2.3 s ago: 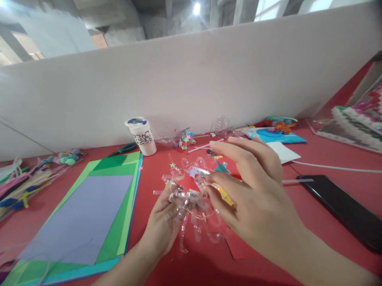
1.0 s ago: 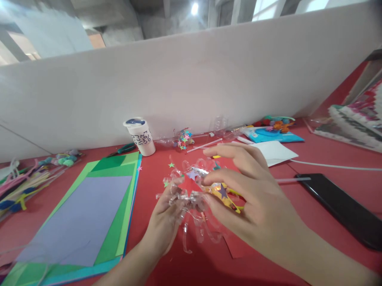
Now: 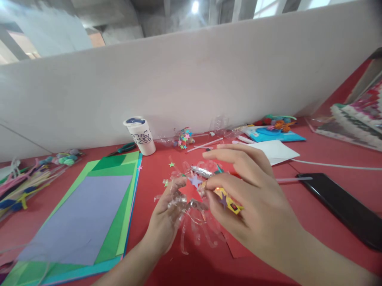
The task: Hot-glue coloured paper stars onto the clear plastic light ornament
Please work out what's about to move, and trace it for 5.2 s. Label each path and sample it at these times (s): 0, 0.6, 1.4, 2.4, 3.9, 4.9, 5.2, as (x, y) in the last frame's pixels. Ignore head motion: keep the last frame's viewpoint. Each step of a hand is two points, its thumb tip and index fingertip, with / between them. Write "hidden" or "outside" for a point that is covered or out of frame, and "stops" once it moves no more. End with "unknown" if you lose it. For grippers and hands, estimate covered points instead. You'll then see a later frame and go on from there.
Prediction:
clear plastic light ornament with paper stars: (191, 200) (186, 192) (189, 194) (192, 189) (180, 179) stops
left hand: (186, 197)/(184, 183) (180, 188)/(176, 179) (186, 191)/(185, 188) (189, 190)/(188, 185) (180, 189)/(168, 182) stops
right hand: (213, 185)/(209, 194) (235, 173)/(234, 195) (216, 184)/(210, 189) (211, 176)/(214, 184) (197, 185)/(189, 185) (195, 188)/(185, 183) (195, 190)/(185, 184)

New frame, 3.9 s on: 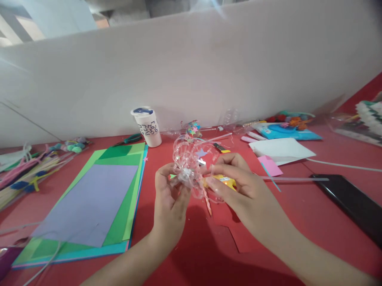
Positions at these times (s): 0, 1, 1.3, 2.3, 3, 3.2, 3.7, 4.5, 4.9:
clear plastic light ornament with paper stars: (190, 171) (188, 169) (188, 170) (191, 170) (193, 177) (194, 177) (194, 178) (189, 181) (191, 180)
right hand: (209, 177)/(200, 177) (206, 181)/(195, 175) (205, 182)/(194, 176) (211, 180)/(204, 180) (223, 178)/(215, 168) (217, 180)/(212, 171) (229, 172)/(222, 180) (224, 184)/(214, 191) (222, 182)/(212, 177)

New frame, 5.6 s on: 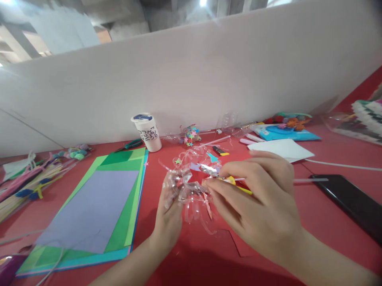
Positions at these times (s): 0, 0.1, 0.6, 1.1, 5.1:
clear plastic light ornament with paper stars: (190, 186) (190, 186) (191, 188) (193, 190) (179, 195)
right hand: (219, 182)/(210, 188) (218, 182)/(209, 191) (218, 181)/(213, 189) (224, 183)/(221, 184) (214, 203)/(202, 201)

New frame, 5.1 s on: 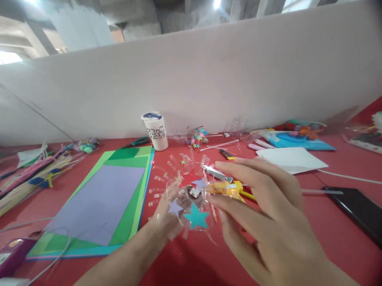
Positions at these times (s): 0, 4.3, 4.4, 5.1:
right hand: (227, 206)/(214, 203) (218, 199)/(215, 201) (217, 198)/(214, 200) (228, 205)/(212, 196)

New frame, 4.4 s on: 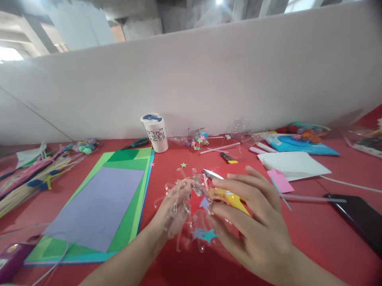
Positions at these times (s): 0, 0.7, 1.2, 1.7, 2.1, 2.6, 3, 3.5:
clear plastic light ornament with paper stars: (191, 207) (195, 201) (214, 187) (212, 188) (215, 193) stops
left hand: (193, 184)/(194, 187) (191, 187)/(189, 182) (211, 182)/(205, 178) (207, 180)/(203, 179) (214, 184)/(206, 181) (210, 188)/(200, 184) (215, 187)/(209, 178) (212, 186)/(208, 179)
right hand: (219, 210)/(215, 214) (230, 223)/(213, 214) (252, 193)/(253, 204) (234, 190)/(232, 195) (239, 193)/(236, 199) (241, 193)/(239, 200) (236, 195)/(234, 197) (241, 196)/(239, 201)

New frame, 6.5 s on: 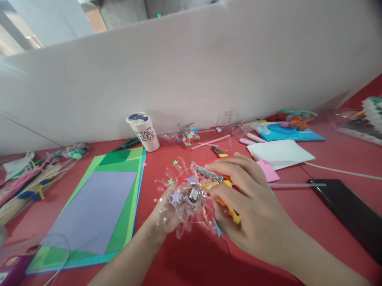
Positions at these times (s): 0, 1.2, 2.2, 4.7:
right hand: (222, 198)/(214, 204) (221, 228)/(201, 219) (212, 194)/(204, 196) (215, 210)/(212, 212)

